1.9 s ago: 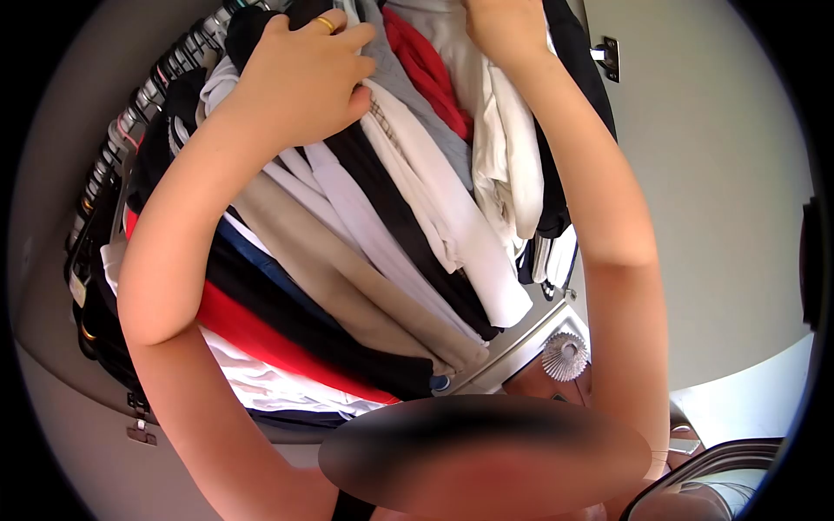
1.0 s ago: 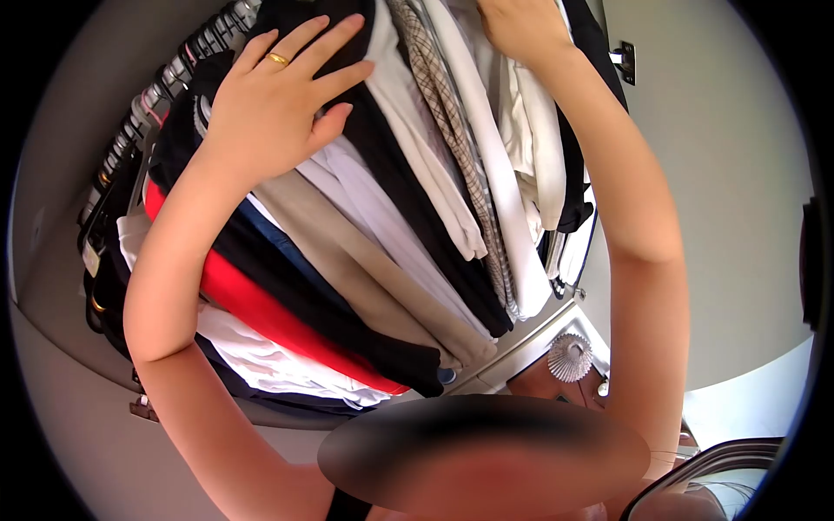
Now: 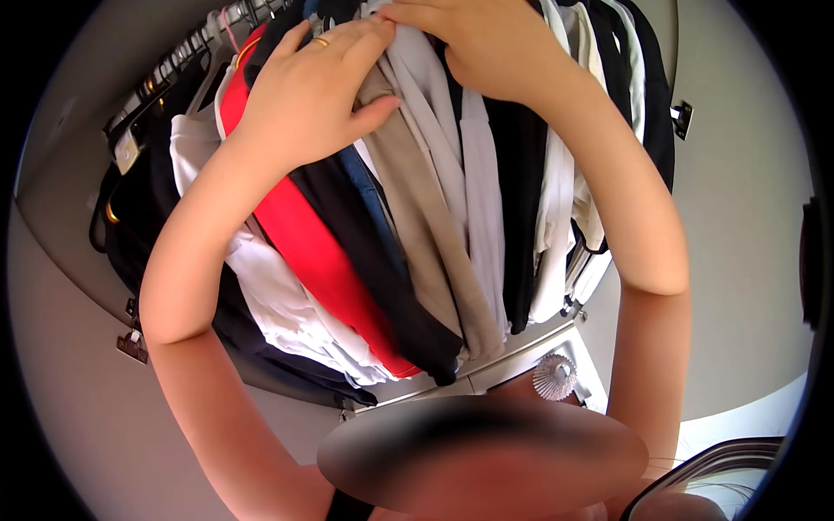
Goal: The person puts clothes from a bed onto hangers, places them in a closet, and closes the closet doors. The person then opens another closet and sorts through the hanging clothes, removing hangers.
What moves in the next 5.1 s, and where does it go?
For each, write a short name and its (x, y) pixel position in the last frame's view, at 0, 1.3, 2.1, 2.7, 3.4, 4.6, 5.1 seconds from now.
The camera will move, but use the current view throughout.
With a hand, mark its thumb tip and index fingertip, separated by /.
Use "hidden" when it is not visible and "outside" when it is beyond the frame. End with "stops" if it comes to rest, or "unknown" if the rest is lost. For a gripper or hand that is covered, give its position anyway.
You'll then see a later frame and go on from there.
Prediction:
row of hanging clothes: (397, 208) (382, 235) (330, 256) (326, 254) (343, 264) (375, 214) (324, 266)
left hand: (381, 93)/(383, 29) (284, 129)/(319, 83) (284, 199)/(258, 145) (238, 191)/(234, 157) (189, 212)/(177, 166) (287, 81)/(287, 78) (322, 206)/(323, 195)
right hand: (443, 35)/(401, 12) (419, 63)/(381, 49) (269, 117)/(283, 76) (320, 127)/(296, 130) (289, 141)/(274, 111) (233, 151)/(218, 159) (156, 246)/(129, 251)

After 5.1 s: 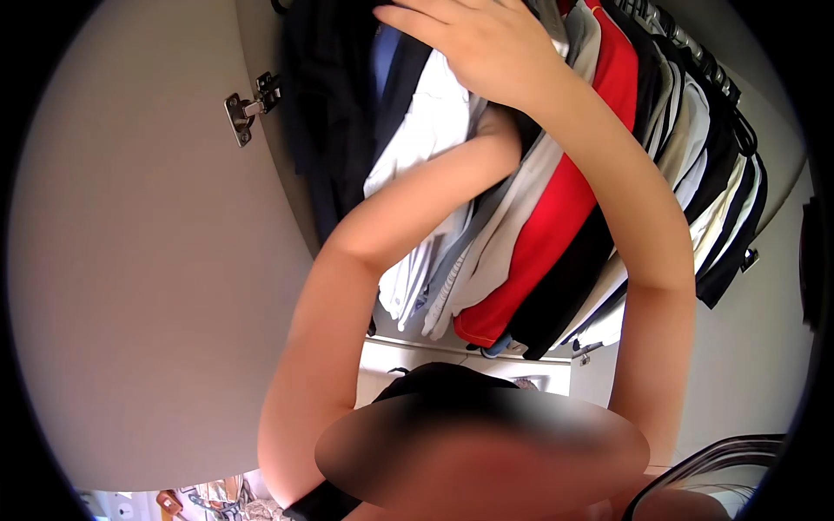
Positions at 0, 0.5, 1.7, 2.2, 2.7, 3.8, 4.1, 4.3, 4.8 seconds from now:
row of hanging clothes: (521, 176) (539, 177) hidden (698, 233) (598, 195) (565, 182) (555, 178) (552, 183) (572, 181)
left hand: (508, 133)/(508, 126) (440, 68)/(432, 61) unknown
right hand: (454, 38)/(416, 14) (572, 79)/(561, 65) unknown

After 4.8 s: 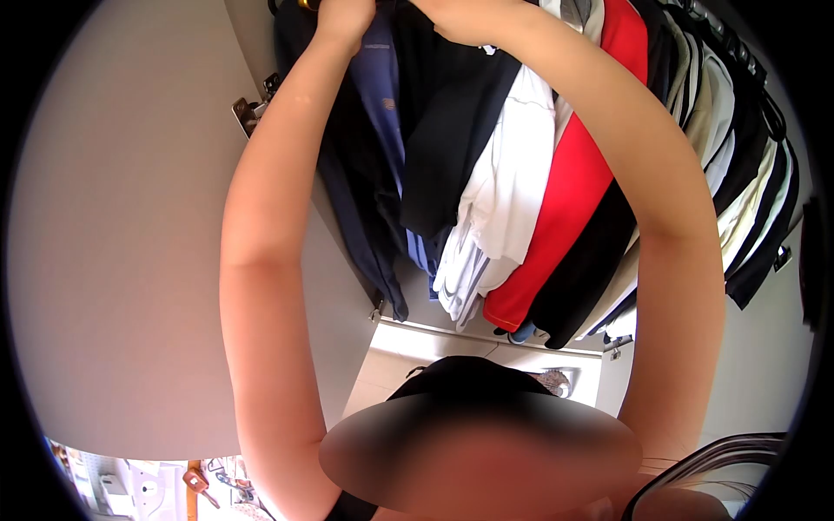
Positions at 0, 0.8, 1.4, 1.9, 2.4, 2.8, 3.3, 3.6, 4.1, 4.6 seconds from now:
black hanger: hidden hidden (325, 288) (332, 337) (319, 343) (306, 348) (462, 309) (488, 373) (496, 380) (486, 341)
gold hanger: (306, 4) hidden hidden hidden hidden (457, 235) (513, 295) (537, 371) (539, 378) (534, 357)
row of hanging clothes: (547, 163) (529, 148) (516, 164) (495, 188) (491, 174) (491, 174) (491, 174) (541, 156) (552, 157) (525, 159)
left hand: outside outside (291, 275)/(286, 272) (278, 334)/(271, 329) unknown
right hand: (428, 7)/outside (476, 14)/(479, 8) (466, 10)/outside (450, 36)/(461, 35) unknown

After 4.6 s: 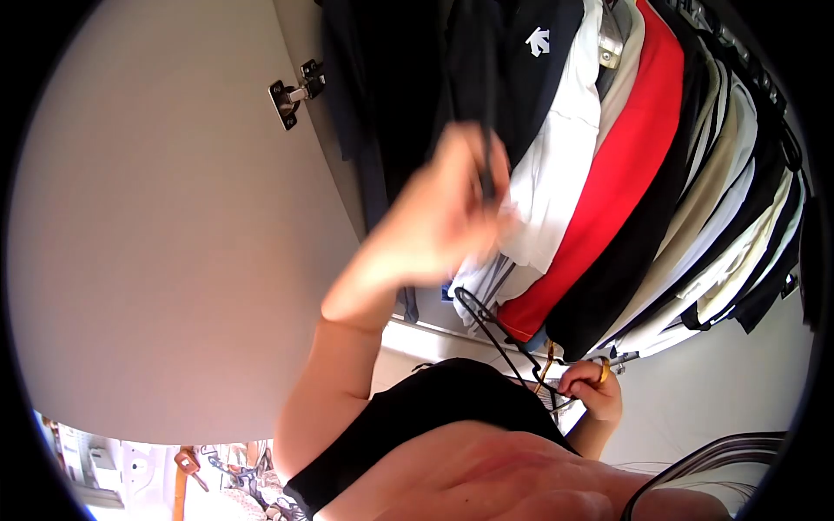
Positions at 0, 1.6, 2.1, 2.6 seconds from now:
gold hanger: (554, 365) hidden (577, 377) (550, 368)
black hanger: (487, 124) hidden (526, 330) (515, 344)
row of hanging clothes: (573, 169) hidden (600, 180) (600, 180)

